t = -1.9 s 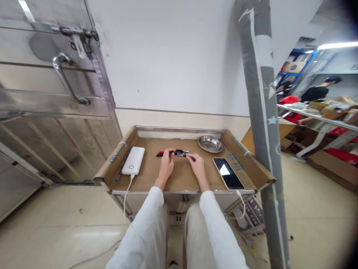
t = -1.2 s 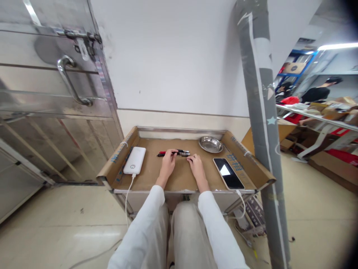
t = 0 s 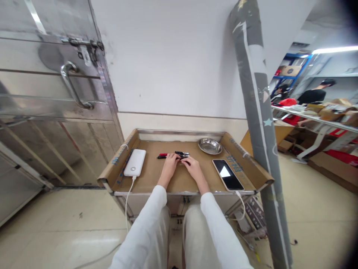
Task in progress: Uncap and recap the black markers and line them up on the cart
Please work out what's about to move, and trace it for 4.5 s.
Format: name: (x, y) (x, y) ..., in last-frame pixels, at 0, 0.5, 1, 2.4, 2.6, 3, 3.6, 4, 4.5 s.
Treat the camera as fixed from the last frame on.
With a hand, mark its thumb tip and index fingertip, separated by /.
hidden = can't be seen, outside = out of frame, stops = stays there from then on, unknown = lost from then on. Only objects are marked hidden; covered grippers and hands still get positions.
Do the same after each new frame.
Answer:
black marker: (162, 158) (162, 158) (162, 158) (180, 159) (178, 158) (178, 157) (182, 161) stops
left hand: (179, 160)/(181, 159) (180, 162)/(181, 163) (178, 159)/(179, 160) (182, 161)/(181, 155) (180, 159)/(178, 153) (175, 156)/(175, 152) (181, 164)/(181, 163) stops

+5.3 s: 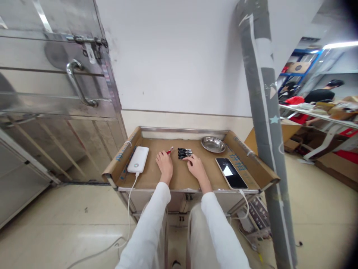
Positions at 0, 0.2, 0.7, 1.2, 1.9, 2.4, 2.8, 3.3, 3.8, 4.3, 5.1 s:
red marker: (169, 152) (181, 153) (183, 156) (177, 154) (187, 162) stops
left hand: (168, 154)/(168, 154) (179, 155)/(180, 153) (181, 156)/(180, 148) (174, 153)/(174, 150) (181, 160)/(183, 159) (183, 162)/(183, 162) (176, 158)/(178, 157) (174, 157)/(175, 156) (175, 157)/(176, 156) (181, 162)/(184, 162) (183, 158)/(184, 158)
right hand: (190, 161)/(183, 159) (192, 158)/(190, 150) (187, 162)/(182, 156) (189, 158)/(187, 156) (188, 162)/(188, 158) (191, 161)/(189, 162) (197, 159)/(195, 157) (199, 157)/(195, 157) (199, 158)/(194, 156) (194, 161)/(189, 162) (192, 158)/(190, 158)

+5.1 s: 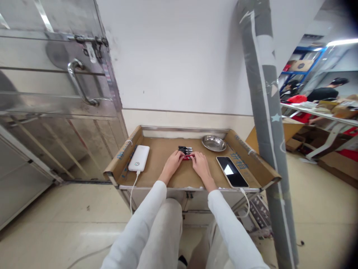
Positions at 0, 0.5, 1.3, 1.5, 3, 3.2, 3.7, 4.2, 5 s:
red marker: (186, 158) (185, 159) (183, 154) (175, 153) (168, 153) stops
black marker: (187, 155) (187, 155) (187, 155) (187, 155) (188, 158) (186, 160) (184, 153) (168, 157) (167, 156)
left hand: (183, 157)/(185, 157) (186, 160)/(187, 155) (183, 156)/(183, 155) (173, 153)/(174, 153) (188, 161)/(190, 157) (187, 159)/(187, 159) (183, 155)/(183, 153) (173, 157)/(173, 155) (185, 157)/(185, 157)
right hand: (192, 156)/(190, 157) (191, 157)/(189, 157) (192, 158)/(190, 148) (195, 157)/(192, 150) (198, 155)/(196, 155) (197, 155)/(196, 156) (187, 162)/(187, 148) (187, 159)/(183, 154) (191, 157)/(190, 157)

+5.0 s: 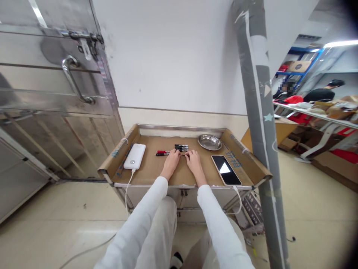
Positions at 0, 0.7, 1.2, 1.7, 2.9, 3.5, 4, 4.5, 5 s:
black marker: (181, 148) (181, 148) (181, 148) (181, 148) (181, 148) (181, 148) (181, 148) (182, 147) (179, 157)
black marker: (183, 152) (183, 156) (182, 153) (164, 155) stops
left hand: (180, 155)/(180, 156) (185, 158)/(185, 155) (182, 155)/(182, 154) (166, 157)/(167, 155) (178, 154)/(181, 154) (177, 155)/(182, 153) (180, 154)/(184, 154) (181, 153)/(184, 148) (182, 158)/(182, 157)
right hand: (187, 155)/(185, 156) (192, 153)/(190, 153) (187, 157)/(182, 150) (183, 155)/(180, 150) (186, 154)/(184, 154) (190, 154)/(188, 154) (188, 154)/(187, 154) (191, 152)/(189, 152) (192, 151)/(189, 151)

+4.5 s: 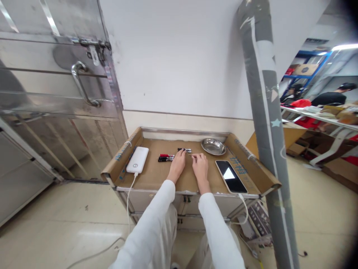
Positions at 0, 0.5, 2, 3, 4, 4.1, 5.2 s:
black marker: (185, 149) (185, 149) (185, 149) (185, 149) (181, 155) (177, 155) (167, 162)
black marker: (185, 152) (182, 162) (163, 162) stops
left hand: (184, 157)/(187, 152) (185, 163)/(185, 161) (181, 159)/(181, 157) (185, 157)/(189, 151) (182, 159)/(182, 156) (179, 159)/(179, 156) (184, 166)/(186, 166)
right hand: (194, 157)/(192, 157) (195, 156)/(193, 156) (190, 156)/(188, 151) (193, 160)/(191, 160) (186, 165)/(186, 151) (186, 166)/(187, 150) (191, 166)/(189, 161)

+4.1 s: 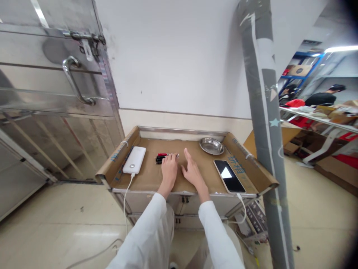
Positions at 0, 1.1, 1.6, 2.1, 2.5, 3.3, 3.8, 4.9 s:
black marker: (175, 155) (165, 162) (163, 162) (176, 162) (182, 156) (180, 152) (183, 156) (185, 155)
left hand: (178, 159)/(177, 156) (182, 166)/(185, 166) (177, 164)/(178, 162) (173, 165)/(173, 163) (185, 157)/(187, 154) (179, 153)/(181, 152) (178, 162)/(183, 159) (179, 157)/(182, 156)
right hand: (184, 166)/(186, 150) (189, 166)/(188, 161) (190, 166)/(188, 161) (182, 159)/(179, 159) (188, 152)/(185, 152) (189, 153)/(187, 150) (187, 162)/(185, 156) (192, 158)/(188, 158)

